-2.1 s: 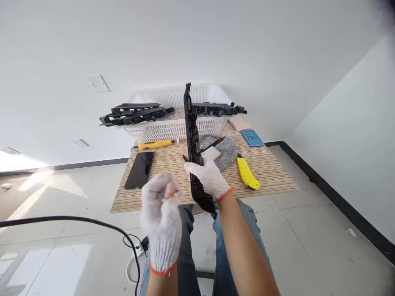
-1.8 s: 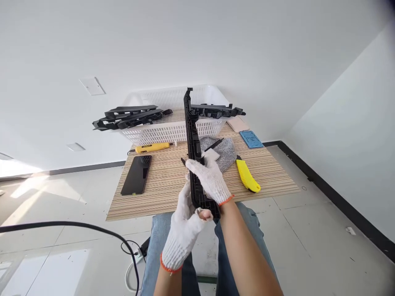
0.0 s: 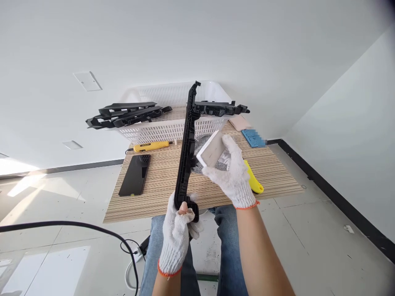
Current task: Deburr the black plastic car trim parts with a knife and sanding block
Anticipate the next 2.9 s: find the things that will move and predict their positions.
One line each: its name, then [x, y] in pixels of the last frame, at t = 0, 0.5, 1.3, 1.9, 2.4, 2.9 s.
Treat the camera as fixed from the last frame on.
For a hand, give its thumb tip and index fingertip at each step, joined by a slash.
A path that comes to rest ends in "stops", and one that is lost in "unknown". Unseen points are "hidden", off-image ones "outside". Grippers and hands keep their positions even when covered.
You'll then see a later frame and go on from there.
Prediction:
long black plastic trim part: [186, 151] [191, 145] [190, 144] stops
white and grey sanding block: [212, 150] [185, 168] [183, 167] [185, 163] stops
left hand: [191, 204]/[187, 195] [198, 209]/[185, 193] [194, 201]/[187, 196] stops
right hand: [202, 167]/[223, 136] [180, 193]/[190, 150] [179, 189]/[188, 149] [179, 185]/[191, 147] [177, 185]/[192, 148] [174, 182]/[195, 147]

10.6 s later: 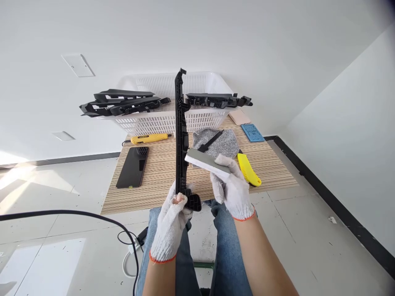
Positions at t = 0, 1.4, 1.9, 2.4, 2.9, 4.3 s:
long black plastic trim part: [181, 141] [178, 140] [176, 131] [177, 139] stops
white and grey sanding block: [207, 164] [209, 137] [189, 144] [200, 134] [200, 130] [199, 127]
left hand: [187, 195]/[185, 189] [189, 191]/[180, 180] [187, 191]/[178, 178] [189, 192]/[180, 179] [188, 192]/[180, 179] [190, 192]/[182, 182]
right hand: [220, 171]/[215, 162] [209, 131]/[216, 139] [197, 140]/[196, 139] [204, 136]/[203, 132] [204, 135]/[204, 131] [204, 135]/[203, 129]

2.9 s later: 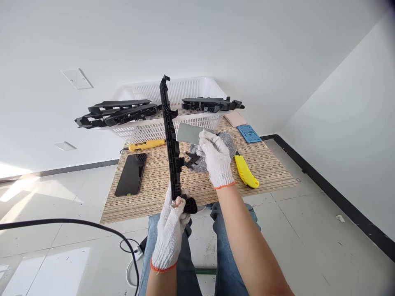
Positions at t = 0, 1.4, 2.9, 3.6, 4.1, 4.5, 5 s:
white and grey sanding block: [194, 135] [193, 132] [196, 141] [202, 192] [192, 206] [194, 202] [192, 215]
left hand: [185, 198]/[177, 184] [187, 197]/[180, 187] [187, 198]/[176, 183] [181, 198]/[177, 193] [180, 198]/[177, 192] [174, 197]/[169, 200] [183, 203]/[177, 192]
right hand: [199, 140]/[199, 136] [197, 140]/[197, 134] [201, 145]/[201, 142] [208, 181]/[201, 178] [191, 187]/[200, 191] [192, 191]/[191, 174] [191, 200]/[187, 183]

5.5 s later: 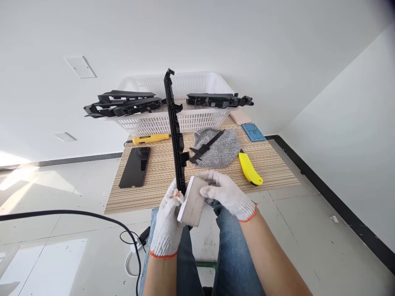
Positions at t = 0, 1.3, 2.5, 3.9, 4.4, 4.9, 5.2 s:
long black plastic trim part: hidden [181, 140] [180, 141] [179, 141] [188, 141] [186, 146] [185, 142]
white and grey sanding block: [193, 201] [207, 193] [206, 180] [204, 184] [211, 175] [211, 178] [212, 180]
right hand: [200, 182]/[200, 172] [203, 182]/[201, 174] [205, 185]/[207, 168] [204, 186]/[207, 178] [208, 176]/[212, 175] unknown

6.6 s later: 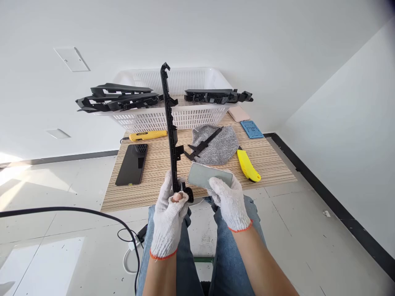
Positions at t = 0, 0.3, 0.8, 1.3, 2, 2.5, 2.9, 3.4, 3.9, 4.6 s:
white and grey sanding block: [210, 178] [207, 180] [206, 181] [204, 179] [210, 168] [209, 177] [212, 184] [191, 203] [197, 178] [192, 185]
left hand: [187, 195]/[169, 171] [185, 195]/[167, 171] [184, 195]/[168, 172] [183, 193]/[168, 171] [171, 187]/[170, 175] [164, 185]/[169, 173] [167, 185]/[168, 174] [180, 187]/[172, 171] [180, 187]/[174, 172] [179, 187]/[175, 177]
right hand: [207, 178]/[212, 180] [205, 181]/[210, 182] [203, 183]/[208, 184] [201, 180]/[206, 179] [209, 172]/[209, 169] [214, 176]/[222, 177] [220, 170]/[219, 161] [197, 181]/[197, 174] [198, 166]/[200, 165] [195, 178]/[195, 165]

